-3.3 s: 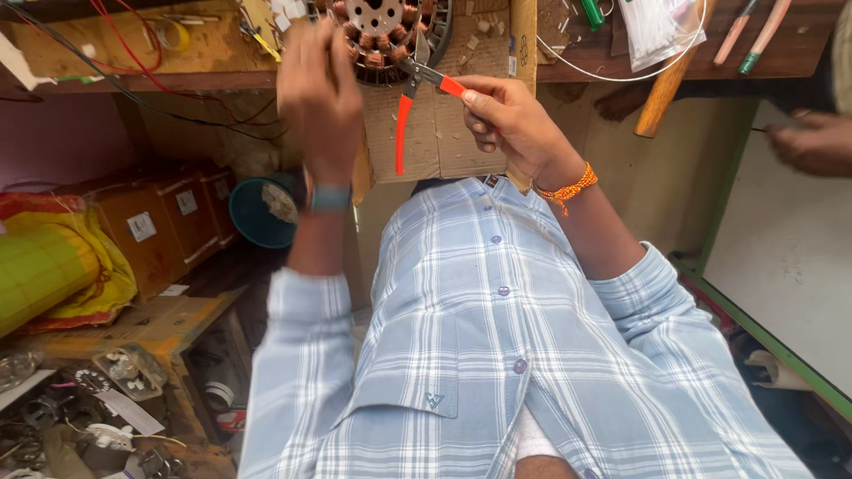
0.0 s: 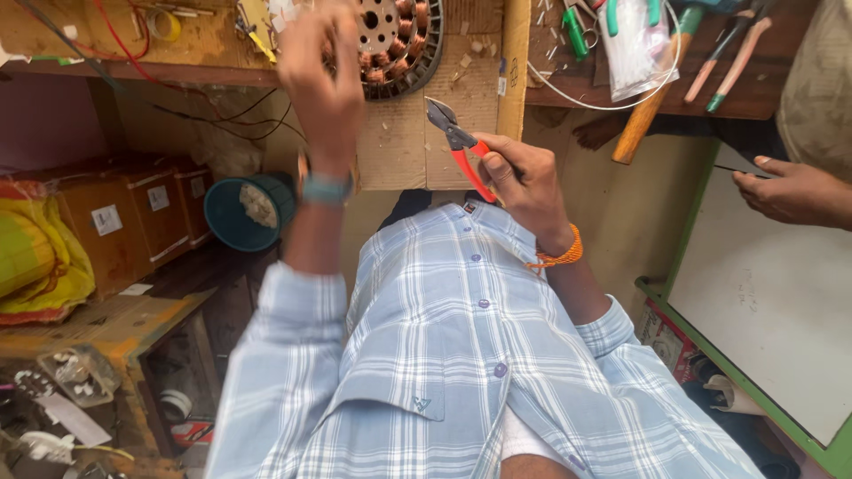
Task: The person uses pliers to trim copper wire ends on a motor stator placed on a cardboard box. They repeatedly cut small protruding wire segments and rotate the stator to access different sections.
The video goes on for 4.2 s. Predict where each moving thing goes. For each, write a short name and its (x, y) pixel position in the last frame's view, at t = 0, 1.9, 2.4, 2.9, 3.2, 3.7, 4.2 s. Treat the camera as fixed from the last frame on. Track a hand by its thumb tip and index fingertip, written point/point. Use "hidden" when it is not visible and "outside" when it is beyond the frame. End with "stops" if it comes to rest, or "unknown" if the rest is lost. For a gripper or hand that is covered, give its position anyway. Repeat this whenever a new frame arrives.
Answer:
red-handled cutting pliers: (463, 146) (422, 108) (423, 91) (471, 32) outside (446, 39) (434, 71)
round motor stator with copper coils: (386, 35) hidden hidden (368, 12) stops
right hand: (486, 153)/(472, 137) (455, 107)/(457, 94) (458, 90)/(445, 55) (501, 11)/(503, 32) outside (487, 44)/(472, 24) (463, 90)/(452, 76)

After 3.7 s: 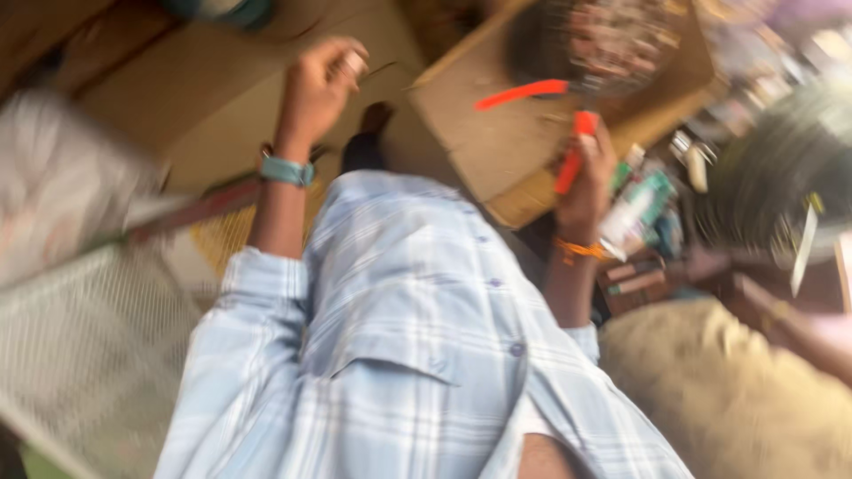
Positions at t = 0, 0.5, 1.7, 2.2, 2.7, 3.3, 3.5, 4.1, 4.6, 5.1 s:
red-handled cutting pliers: (566, 106) (542, 112) (508, 110) (531, 118) (579, 230) (564, 217) (572, 207) (586, 144) (546, 129) (516, 110)
round motor stator with copper coils: (616, 32) (616, 32) hidden (572, 41) (577, 36) (584, 29) (587, 27) (588, 36) stops
left hand: (343, 59)/(341, 45) (466, 134)/(445, 141) unknown
right hand: (583, 141)/(584, 120) (547, 146)/(541, 129) (494, 120)/(473, 103) (512, 133)/(498, 140) (553, 234)/(548, 223) (562, 225)/(564, 218) (574, 216)/(570, 206) (600, 161)/(579, 149) (559, 153)/(550, 152) (523, 156)/(532, 131)

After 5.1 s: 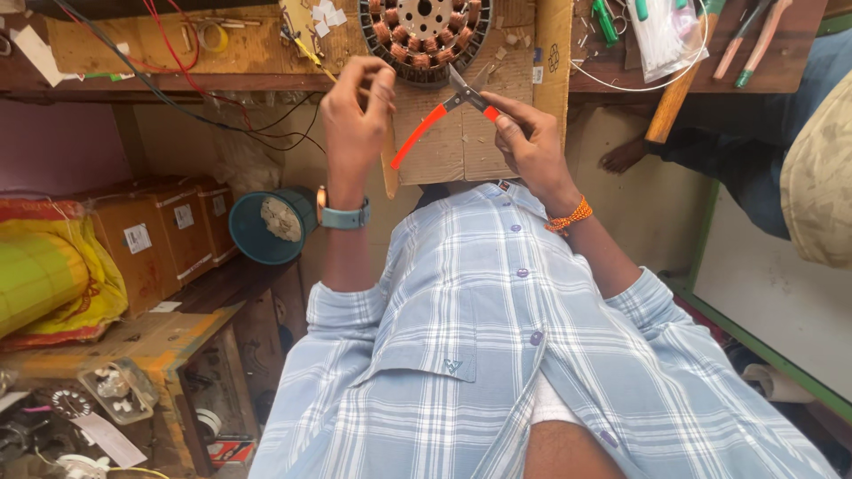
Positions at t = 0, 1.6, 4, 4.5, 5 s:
red-handled cutting pliers: (457, 106) (452, 87) (541, 80) (532, 22) (570, 58)
right hand: (499, 123)/(485, 97) (483, 102)/(474, 65) (529, 94)/(539, 83) (542, 37)/(551, 18) (554, 69)/(534, 85)

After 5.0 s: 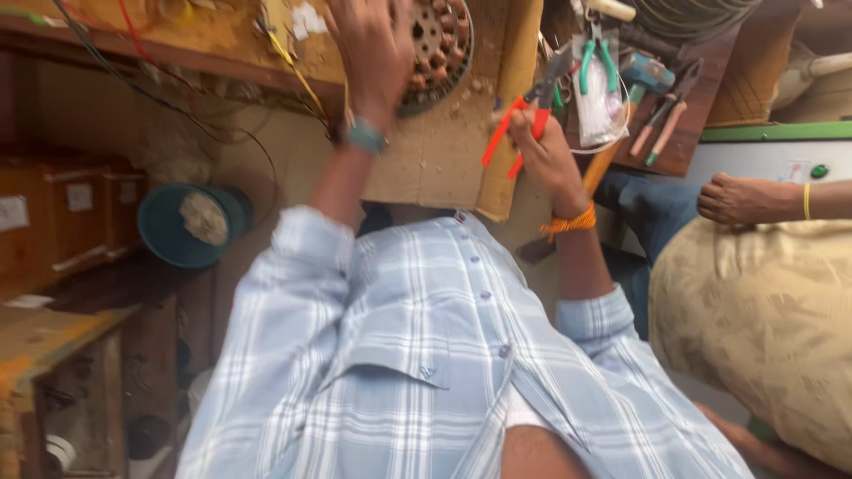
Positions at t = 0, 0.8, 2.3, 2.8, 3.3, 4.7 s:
red-handled cutting pliers: (530, 109) (462, 119) (419, 134) (437, 128) (433, 115) (443, 82)
round motor stator with copper coils: hidden (411, 45) (412, 59) hidden hidden outside
right hand: (517, 115)/(496, 126) (480, 124)/(476, 101) (448, 149)/(445, 123) (471, 145)/(467, 114) (467, 125)/(454, 103) (429, 91)/(404, 94)

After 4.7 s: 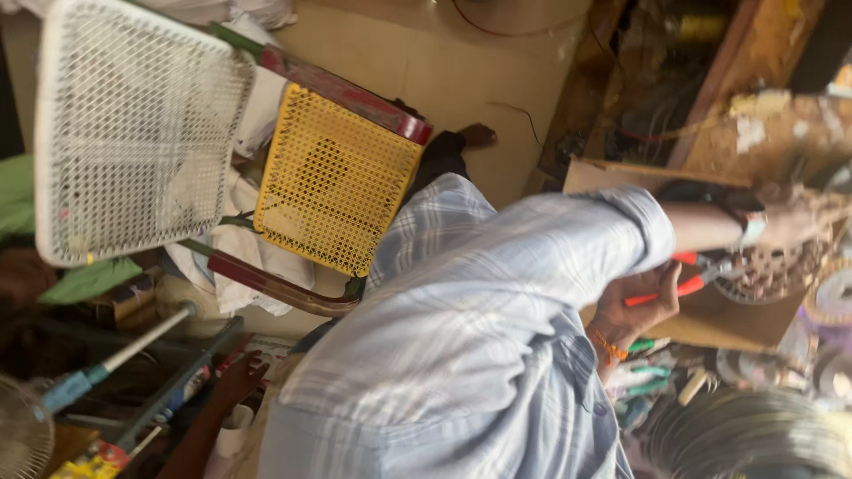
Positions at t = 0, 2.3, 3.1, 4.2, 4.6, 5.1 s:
red-handled cutting pliers: (686, 273) (558, 341) stops
round motor stator with copper coils: (762, 261) (703, 239) (631, 290) (620, 309) (623, 307) (626, 293)
left hand: (307, 331)/(301, 315) (754, 223)/(768, 213) (582, 292)/(664, 303) (583, 312)/(649, 328) (590, 308)/(657, 332) (593, 294)/(653, 312)
right hand: (682, 261)/(667, 229) (619, 386)/(622, 387) (422, 442)/(449, 432) (383, 320)/(389, 317) (390, 312)/(389, 311) (415, 295)/(418, 286)

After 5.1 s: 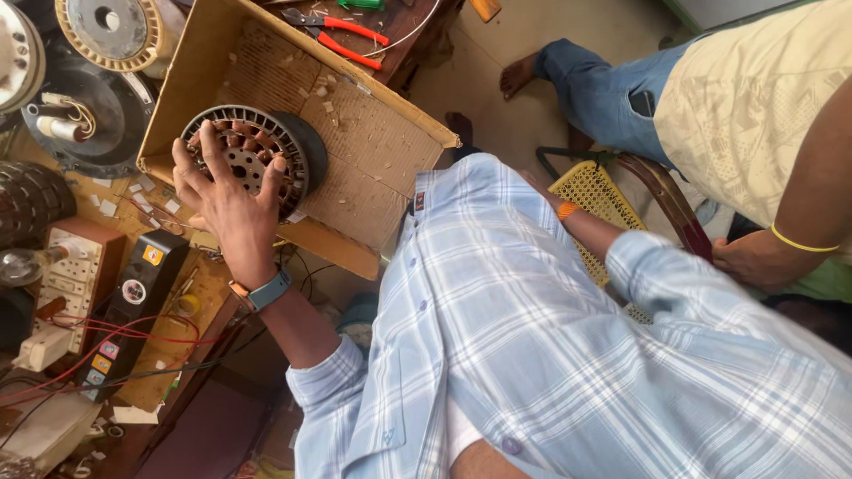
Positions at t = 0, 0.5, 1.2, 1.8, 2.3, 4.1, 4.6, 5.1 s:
round motor stator with copper coils: (244, 164) (244, 167) (230, 171) (202, 146) (210, 134) hidden hidden (231, 141)
chair with yellow woven seat and white back: (602, 216) (584, 220) (568, 254) (498, 294) hidden (534, 330) stops
left hand: (286, 168)/(209, 128) (302, 195)/(207, 125) (269, 198)/(193, 139) (234, 168)/(169, 107) (259, 144)/(208, 78) unknown
right hand: (495, 181)/(486, 180) (499, 208)/(488, 214) (518, 306)/(514, 320) (432, 352)/(432, 352) unknown

